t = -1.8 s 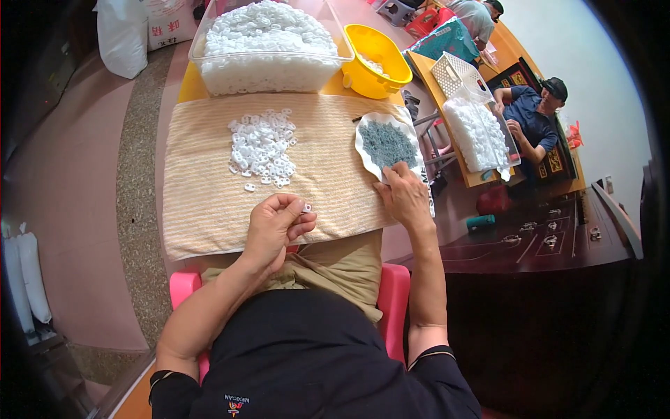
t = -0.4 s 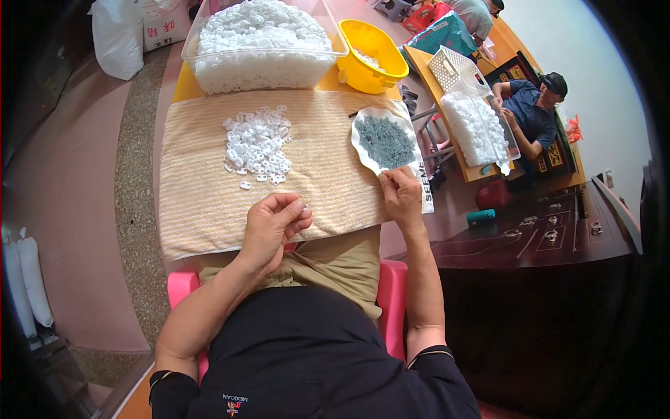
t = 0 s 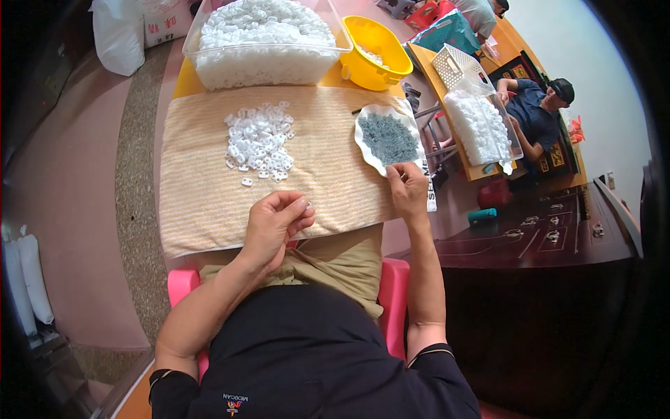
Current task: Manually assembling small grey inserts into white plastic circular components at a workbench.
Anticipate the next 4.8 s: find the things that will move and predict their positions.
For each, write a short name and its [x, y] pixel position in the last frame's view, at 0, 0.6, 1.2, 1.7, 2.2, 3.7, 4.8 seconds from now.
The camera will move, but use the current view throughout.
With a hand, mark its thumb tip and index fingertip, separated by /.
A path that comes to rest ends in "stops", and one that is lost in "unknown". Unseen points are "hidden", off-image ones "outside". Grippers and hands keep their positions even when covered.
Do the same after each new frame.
left hand: [302, 201]/[303, 198] [305, 205]/[309, 198] stops
right hand: [391, 168]/[392, 169] [390, 164]/[390, 165] [319, 200]/[315, 201] [320, 201]/[315, 202] [320, 202]/[317, 205] stops

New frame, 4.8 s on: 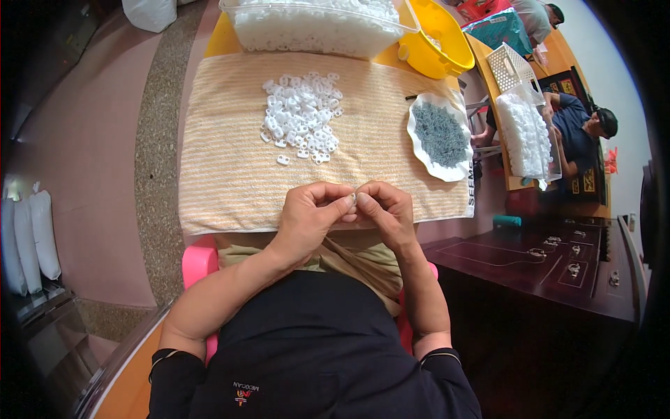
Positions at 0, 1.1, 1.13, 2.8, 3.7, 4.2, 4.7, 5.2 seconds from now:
small white plastic plunger: [353, 199] [352, 193] [352, 193] [338, 179] [337, 179] [337, 180] [342, 184] [342, 185]
white oval plastic housing: hidden hidden hidden hidden [366, 141] [370, 157] [359, 176] [355, 181]
left hand: [349, 199]/[353, 194] [349, 194]/[352, 188] [348, 193]/[351, 187] [334, 180]/[337, 172] [331, 180]/[335, 172] [331, 181]/[333, 173] [336, 185]/[339, 177] [337, 185]/[343, 179]
right hand: [362, 196]/[356, 200] [361, 191]/[356, 195] [362, 190]/[357, 194] [371, 130]/[371, 126] [369, 150]/[368, 135] [369, 167]/[366, 148] [360, 187]/[355, 164] [356, 193]/[350, 171]

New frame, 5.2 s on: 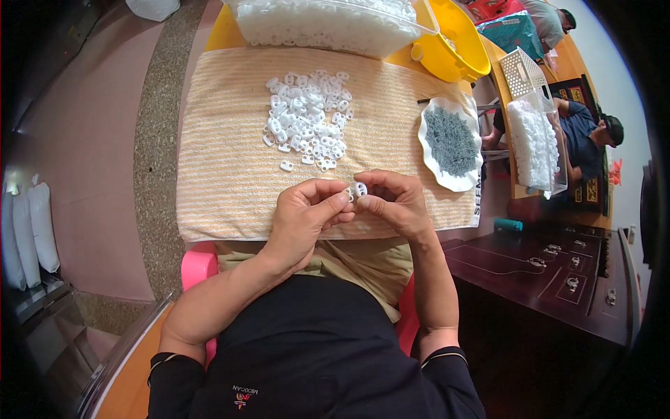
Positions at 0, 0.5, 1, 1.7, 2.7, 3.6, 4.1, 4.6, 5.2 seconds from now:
small white plastic plunger: [349, 195] [351, 198] [350, 198] [352, 199] [359, 210] [361, 205] hidden hidden hidden
white oval plastic housing: [361, 190] [359, 193] [358, 195] [359, 197] [364, 209] [365, 204] hidden hidden hidden
left hand: [343, 195]/[349, 188] [345, 198]/[349, 190] [345, 198]/[349, 190] [348, 200]/[350, 193] [357, 212]/[344, 209] [357, 207]/[354, 204] [356, 207]/[356, 209] [365, 216]/[364, 211] [359, 201]/[362, 203]
right hand: [362, 203]/[356, 179] [362, 204]/[355, 182] [361, 207]/[354, 185] [362, 208]/[355, 186] [363, 224]/[357, 202] [361, 218]/[363, 196] [493, 53]/[495, 49] [372, 133]/[371, 120] [355, 119]/[358, 111]

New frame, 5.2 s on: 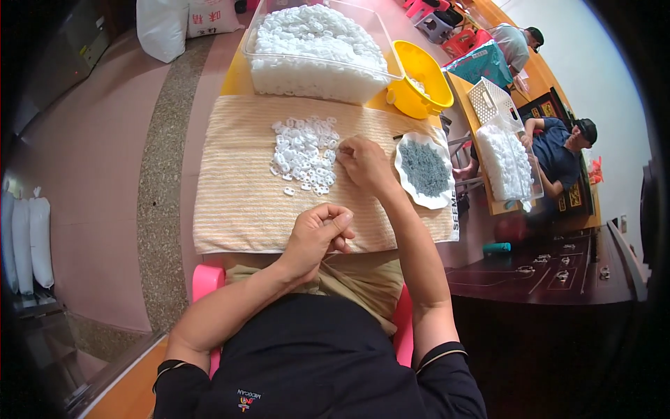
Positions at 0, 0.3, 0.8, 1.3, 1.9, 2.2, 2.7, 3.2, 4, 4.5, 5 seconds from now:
small white plastic plunger: [338, 153] [337, 169] [340, 202] [349, 210] [349, 215] stops
left hand: [348, 214]/[351, 218] [331, 202]/[332, 200] [335, 204]/[342, 207] [347, 214]/[351, 217] [348, 219]/[347, 220] [348, 221]/[345, 220] [349, 223]/[346, 219] [349, 222]/[351, 214] [345, 217]/[348, 215] stops
right hand: [342, 155]/[344, 149] [339, 175]/[342, 169] [345, 204]/[340, 200] [355, 212]/[350, 211] [416, 206]/[424, 197] [417, 205]/[422, 197] [416, 203]/[419, 199] [417, 204]/[420, 201] [365, 214]/[359, 211] [354, 219]/[351, 216] [354, 221]/[352, 219]

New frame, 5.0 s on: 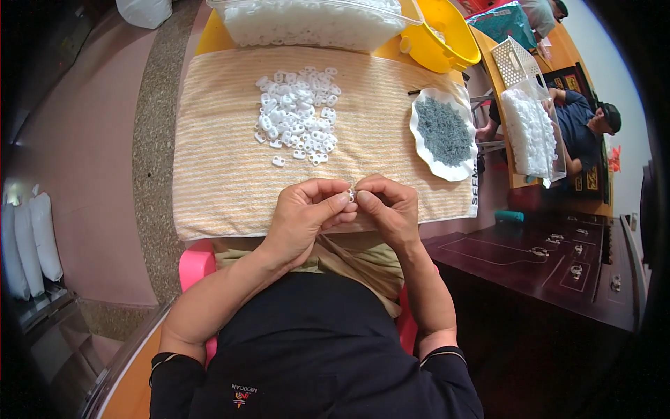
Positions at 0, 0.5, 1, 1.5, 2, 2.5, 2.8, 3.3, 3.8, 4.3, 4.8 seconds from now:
right hand: [359, 196]/[356, 194] [361, 198]/[358, 196] [358, 200]/[356, 198] [356, 199]/[351, 203] [365, 191]/[358, 195] [342, 145]/[338, 137] [329, 140]/[327, 128] [325, 139]/[329, 132] [326, 145]/[329, 133] [327, 145]/[327, 133] [327, 150]/[326, 140]

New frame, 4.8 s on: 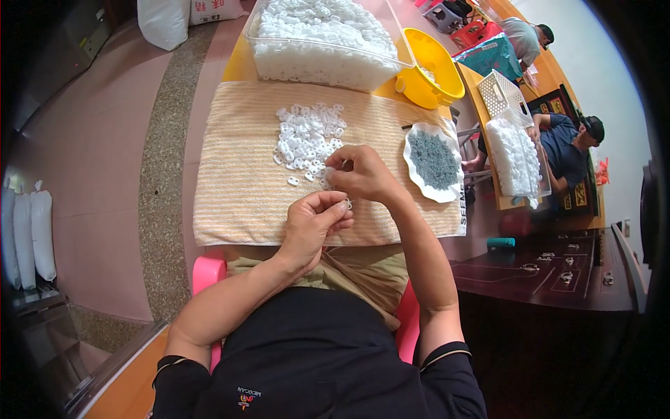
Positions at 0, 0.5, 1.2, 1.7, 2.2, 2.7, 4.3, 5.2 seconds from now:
white oval plastic housing: [330, 170] [342, 155] [360, 166] [362, 174] [365, 176] [367, 175] [358, 201] [357, 203]
right hand: [334, 174]/[333, 166] [341, 160]/[337, 150] [361, 173]/[359, 158] [363, 183]/[360, 166] [366, 182]/[361, 170] [367, 180]/[363, 169] [361, 210]/[354, 193] [359, 213]/[353, 196]

